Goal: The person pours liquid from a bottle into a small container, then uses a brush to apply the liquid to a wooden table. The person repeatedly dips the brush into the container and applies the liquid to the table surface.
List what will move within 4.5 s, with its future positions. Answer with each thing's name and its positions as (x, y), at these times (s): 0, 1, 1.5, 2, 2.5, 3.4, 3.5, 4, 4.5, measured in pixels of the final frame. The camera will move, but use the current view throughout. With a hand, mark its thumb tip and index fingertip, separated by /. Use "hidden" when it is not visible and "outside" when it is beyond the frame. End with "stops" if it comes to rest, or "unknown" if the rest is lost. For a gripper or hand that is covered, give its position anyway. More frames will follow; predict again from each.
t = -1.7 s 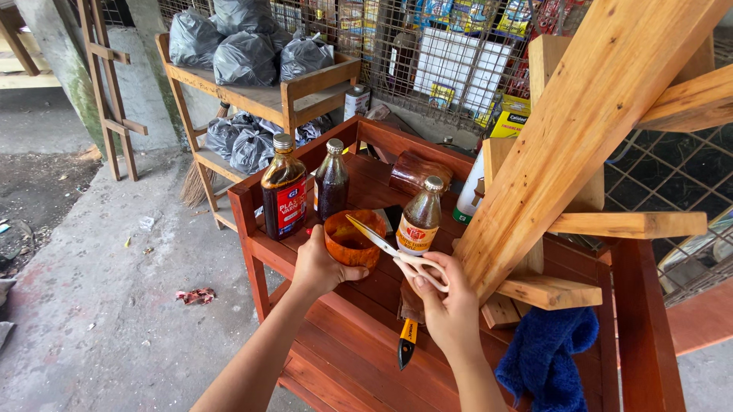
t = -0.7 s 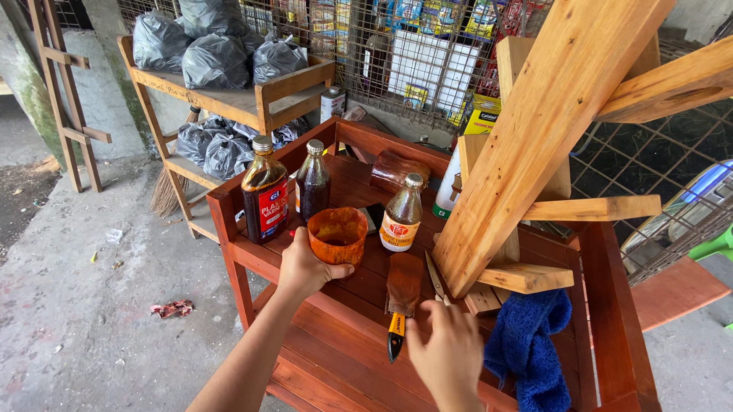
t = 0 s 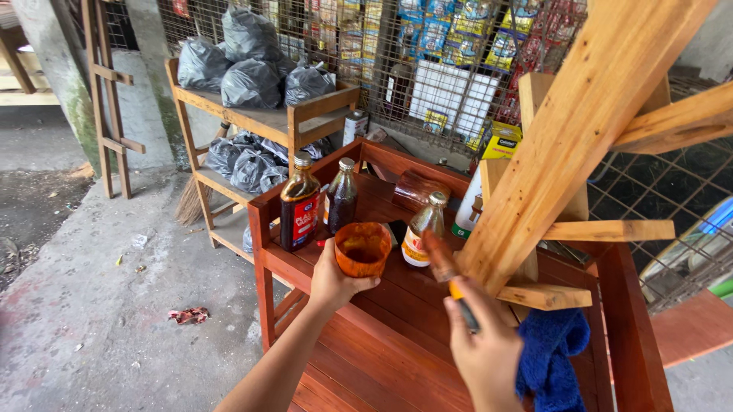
orange-stained plastic cup: (362, 250) (153, 406) outside hidden hidden hidden hidden hidden hidden
cloth-wrapped brush with yellow and black handle: (449, 278) (169, 383) outside hidden hidden hidden hidden hidden hidden
left hand: (380, 279)/(349, 234) outside outside unknown
right hand: (452, 303)/(464, 281) (176, 375)/(173, 361) outside unknown

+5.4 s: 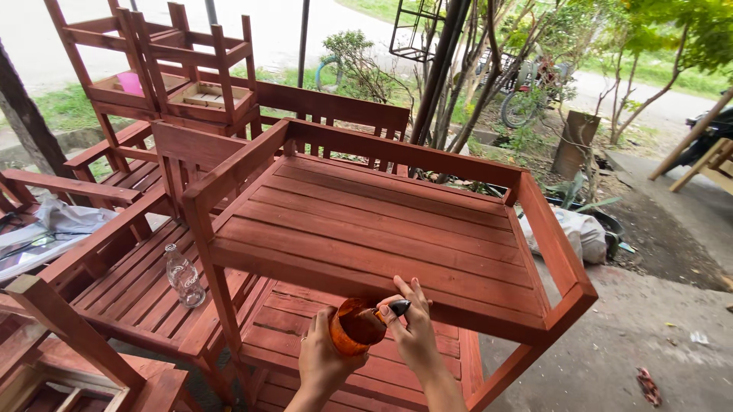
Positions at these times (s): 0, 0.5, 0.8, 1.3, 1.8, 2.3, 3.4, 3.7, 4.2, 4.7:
orange-stained plastic cup: (357, 326) (358, 360) (355, 355) (368, 361) (383, 359) (399, 363) (409, 362) (408, 360) (407, 356) (407, 349)
cloth-wrapped brush with yellow and black handle: (381, 312) (377, 341) (373, 358) (404, 387) (415, 383) (456, 356) (453, 355) (454, 362) (460, 383) (454, 374)
red slatted wooden tiered table with top rails: (380, 231) (380, 248) (368, 249) stops
left hand: (366, 352)/(337, 308) (367, 391)/(339, 338) (361, 390)/(333, 326) (379, 401)/(361, 337) (391, 406)/(377, 341) (402, 409)/(387, 331) (409, 404)/(392, 331) (408, 407)/(389, 332) (415, 397)/(392, 333) (418, 390)/(399, 336)
right hand: (385, 308)/(382, 310) (373, 344)/(378, 333) (369, 359)/(371, 337) (414, 396)/(406, 375) (420, 387)/(419, 368) (474, 348)/(466, 351) (459, 343)/(445, 342) (461, 360)/(455, 358) (453, 395)/(465, 382) (464, 398)/(459, 380)

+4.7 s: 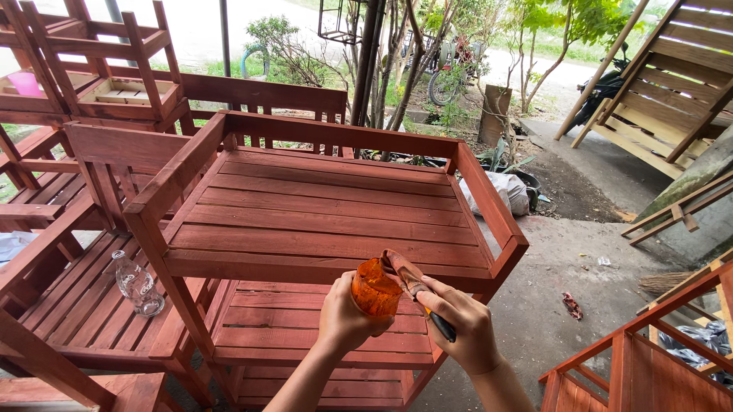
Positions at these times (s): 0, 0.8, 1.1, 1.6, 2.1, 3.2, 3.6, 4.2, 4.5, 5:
orange-stained plastic cup: (376, 288) (393, 291) (408, 302) (450, 266) (457, 247) (436, 230) (433, 236) (430, 233) stops
cloth-wrapped brush with yellow and black handle: (417, 292) (473, 270) (479, 286) (564, 244) (515, 222) (471, 209) (467, 213) (453, 219) (469, 212) (465, 202)
left hand: (390, 318)/(367, 280) (404, 326)/(377, 277) (420, 335)/(396, 283) (462, 301)/(432, 259) (475, 277)/(447, 240) (437, 258)/(424, 210) (431, 264)/(420, 216) (433, 261)/(423, 218) stops
right hand: (426, 309)/(421, 293) (493, 263)/(485, 260) (498, 277)/(494, 274) (588, 243)/(580, 242) (520, 231)/(517, 217) (472, 219)/(467, 213) (472, 222)/(467, 218) (463, 226)/(454, 222) (475, 220)/(463, 214) (465, 192)/(463, 194)

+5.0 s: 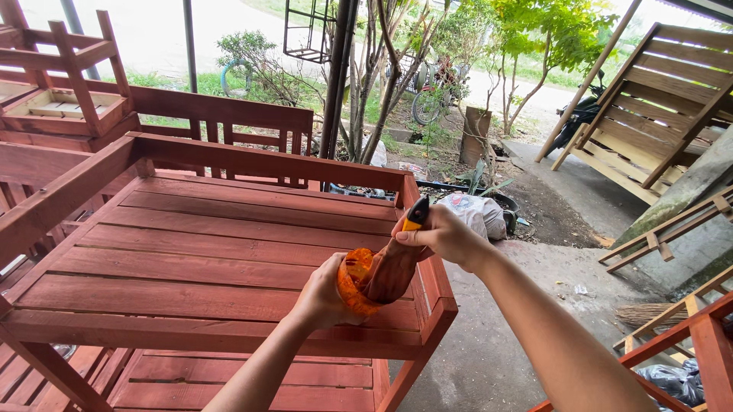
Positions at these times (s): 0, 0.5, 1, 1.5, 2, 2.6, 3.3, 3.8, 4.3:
orange-stained plastic cup: (361, 283) (363, 281) (361, 276) (361, 280) (362, 277) (357, 263) (358, 236) (345, 222) (345, 218)
cloth-wrapped brush with yellow and black handle: (400, 252) (398, 250) (490, 273) (496, 286) (486, 283) (457, 232) (454, 226) (434, 190) (427, 185)
left hand: (367, 318)/(358, 260) (367, 317)/(358, 259) (369, 310)/(348, 259) (374, 315)/(351, 265) (377, 309)/(350, 261) (372, 292)/(348, 249) (371, 262)/(346, 228) (363, 245)/(332, 215) (365, 240)/(335, 210)
right hand: (399, 240)/(398, 242) (398, 230)/(399, 233) (516, 265)/(508, 264) (523, 276)/(514, 274) (512, 271)/(504, 268) (476, 226)/(475, 224) (473, 217)/(468, 215) (447, 184)/(446, 184) (440, 177)/(438, 175)

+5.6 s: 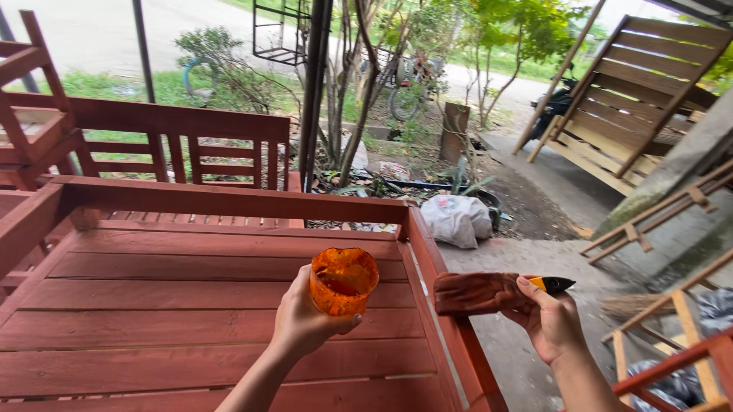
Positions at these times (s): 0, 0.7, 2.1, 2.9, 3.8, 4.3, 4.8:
orange-stained plastic cup: (344, 282) (337, 348) (356, 360) stops
cloth-wrapped brush with yellow and black handle: (502, 292) (570, 411) outside outside outside outside outside
left hand: (356, 316)/(329, 266) (354, 392)/(321, 325) outside/(341, 343) stops
right hand: (523, 281)/(515, 280) outside/(593, 411) outside outside outside outside outside

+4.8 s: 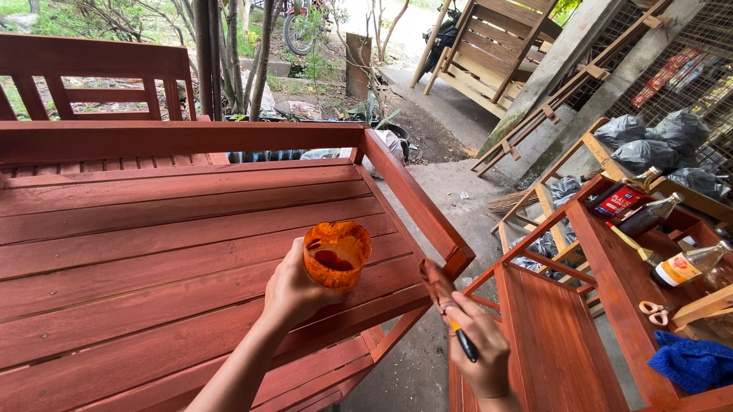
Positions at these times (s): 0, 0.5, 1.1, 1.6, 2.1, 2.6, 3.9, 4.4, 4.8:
orange-stained plastic cup: (337, 254) (340, 253) (316, 246) (316, 250) (308, 240) (304, 232) (302, 227) (303, 227) (304, 220)
cloth-wrapped brush with yellow and black handle: (447, 307) (467, 307) (432, 233) (454, 269) (457, 295) (398, 201) (439, 272) (416, 222) (466, 289)
left hand: (345, 295)/(319, 246) (350, 291)/(321, 243) (327, 285)/(302, 232) (324, 290)/(302, 236) (320, 278)/(295, 231) (316, 269)/(295, 217) (318, 259)/(292, 213) (319, 259)/(293, 211) (318, 252)/(293, 210)
right hand: (446, 317)/(451, 309) (469, 317)/(476, 308) (433, 237)/(442, 230) (451, 274)/(466, 276) (450, 305)/(462, 296) (397, 206)/(403, 198) (433, 289)/(441, 282) (411, 228)/(416, 218) (456, 301)/(466, 289)

